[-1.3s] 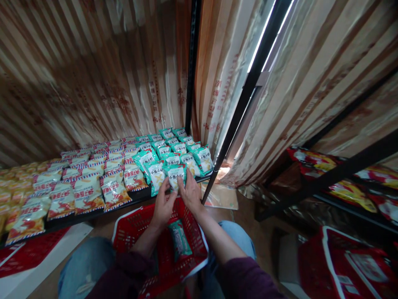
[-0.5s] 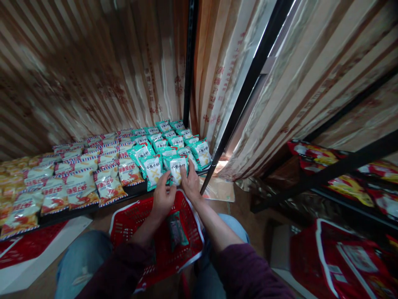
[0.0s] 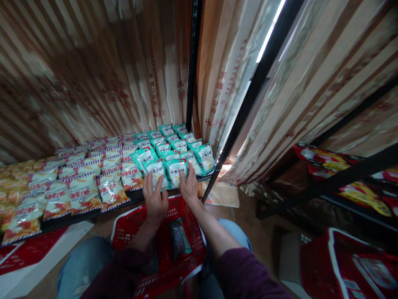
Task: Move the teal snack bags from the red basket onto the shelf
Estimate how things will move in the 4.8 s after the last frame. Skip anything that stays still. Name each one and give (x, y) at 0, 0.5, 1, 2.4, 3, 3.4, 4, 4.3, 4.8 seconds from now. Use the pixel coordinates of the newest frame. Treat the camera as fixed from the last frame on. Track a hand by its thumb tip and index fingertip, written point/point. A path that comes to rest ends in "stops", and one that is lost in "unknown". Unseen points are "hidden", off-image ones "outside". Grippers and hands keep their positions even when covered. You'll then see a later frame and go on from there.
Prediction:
left hand: (164, 188)/(164, 176) (162, 186)/(158, 174) (157, 185)/(153, 174) (157, 166)/(151, 156) (159, 167)/(155, 156) (158, 167)/(153, 156) (158, 167)/(153, 158) (157, 170)/(155, 162) (164, 185)/(160, 171)
right hand: (182, 172)/(188, 162) (180, 173)/(184, 162) (169, 178)/(177, 165) (170, 175)/(180, 162) (172, 174)/(180, 162) (171, 174)/(179, 162) (170, 174)/(177, 161) stops

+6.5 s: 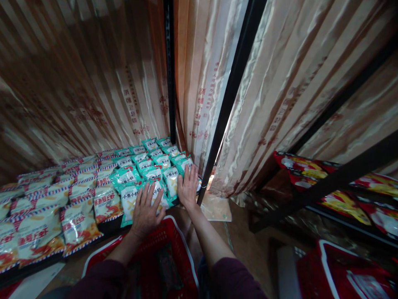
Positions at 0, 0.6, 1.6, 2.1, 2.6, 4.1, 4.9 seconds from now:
teal snack bag: (157, 192) (154, 191) (154, 194) (152, 191) (153, 192) (150, 188) (150, 189)
left hand: (164, 206)/(163, 190) (164, 205)/(164, 190) (162, 208)/(162, 191) (160, 207)/(156, 192) (145, 213)/(139, 197) (138, 201)/(131, 189) (141, 204)/(135, 190)
right hand: (180, 176)/(187, 165) (182, 178)/(187, 166) (171, 189)/(172, 177) (159, 198)/(157, 184) (155, 200)/(154, 184) (149, 194)/(155, 177) (148, 197)/(155, 179)

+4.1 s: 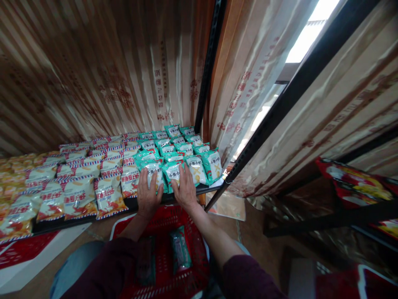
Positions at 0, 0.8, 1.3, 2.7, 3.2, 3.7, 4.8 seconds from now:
teal snack bag: (146, 260) (146, 260) (146, 260) (146, 260) (141, 258) (135, 256) (118, 260)
left hand: (162, 185)/(157, 172) (164, 188)/(159, 174) (165, 193)/(161, 178) (147, 208)/(149, 192) unknown
right hand: (173, 181)/(181, 165) (172, 183)/(180, 167) (172, 185)/(179, 169) (160, 212)/(155, 199) unknown

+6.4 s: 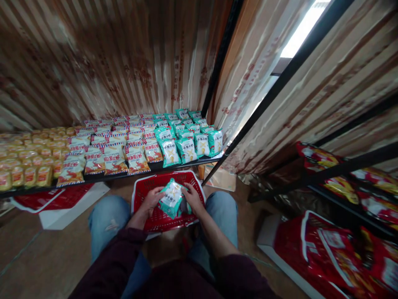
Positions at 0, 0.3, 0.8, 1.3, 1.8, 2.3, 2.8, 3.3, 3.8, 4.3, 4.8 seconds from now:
teal snack bag: (172, 198) (170, 195) (172, 182) (176, 186) (168, 170) (198, 160) (211, 148) (213, 145) (215, 145) stops
left hand: (168, 192)/(168, 190) (168, 189)/(170, 182) (166, 181)/(166, 179) (174, 181)/(174, 179) (161, 170)/(161, 170) (192, 162)/(190, 158) (206, 162)/(209, 154) (210, 150)/(211, 146) (212, 150)/(214, 146) (215, 151)/(218, 148) (218, 154)/(221, 148)
right hand: (183, 187)/(183, 184) (179, 188)/(177, 183) (179, 184)/(177, 183) (182, 186)/(180, 183) (173, 171)/(173, 169) (205, 160)/(206, 158) (219, 149)/(219, 147) (219, 153)/(225, 143) (211, 158)/(220, 148) stops

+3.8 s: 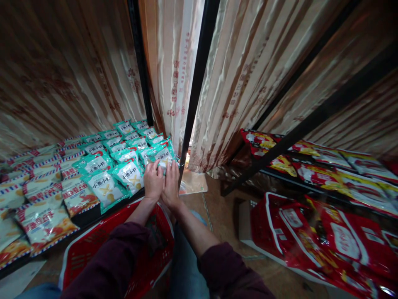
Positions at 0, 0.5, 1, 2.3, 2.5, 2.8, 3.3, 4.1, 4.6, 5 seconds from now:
teal snack bag: (155, 238) (155, 238) (155, 238) (155, 238) (155, 238) (155, 238) (155, 238) (149, 235) (144, 239) (134, 233)
left hand: (160, 166)/(162, 160) (165, 166)/(169, 161) (169, 169)/(171, 160) (165, 168)/(166, 162) (164, 170)/(166, 162) (163, 171)/(165, 161) (163, 170)/(164, 161) (145, 248)/(144, 245) (140, 244)/(141, 240) (131, 246)/(126, 242)
right hand: (163, 176)/(169, 161) (166, 173)/(171, 161) (167, 176)/(172, 163) (167, 157)/(169, 148) (166, 156)/(168, 148) (168, 159)/(171, 150) (170, 170)/(168, 158) (136, 231)/(139, 224) (140, 234)/(143, 230) unknown

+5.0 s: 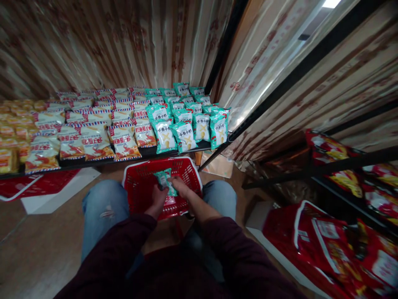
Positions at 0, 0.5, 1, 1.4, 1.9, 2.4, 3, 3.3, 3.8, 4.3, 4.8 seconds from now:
teal snack bag: (166, 182) (166, 187) (165, 186) (163, 187) (170, 187) (175, 176) (178, 163) (201, 151) (221, 143) (211, 139) (209, 136)
left hand: (167, 188)/(162, 184) (165, 192)/(157, 181) (160, 186)/(159, 180) (160, 187)/(158, 179) (162, 191)/(161, 180) (172, 184)/(167, 174) (173, 171)/(167, 161) (194, 162)/(187, 152) (203, 157)/(204, 146) (192, 154)/(194, 142) (187, 148)/(192, 139)

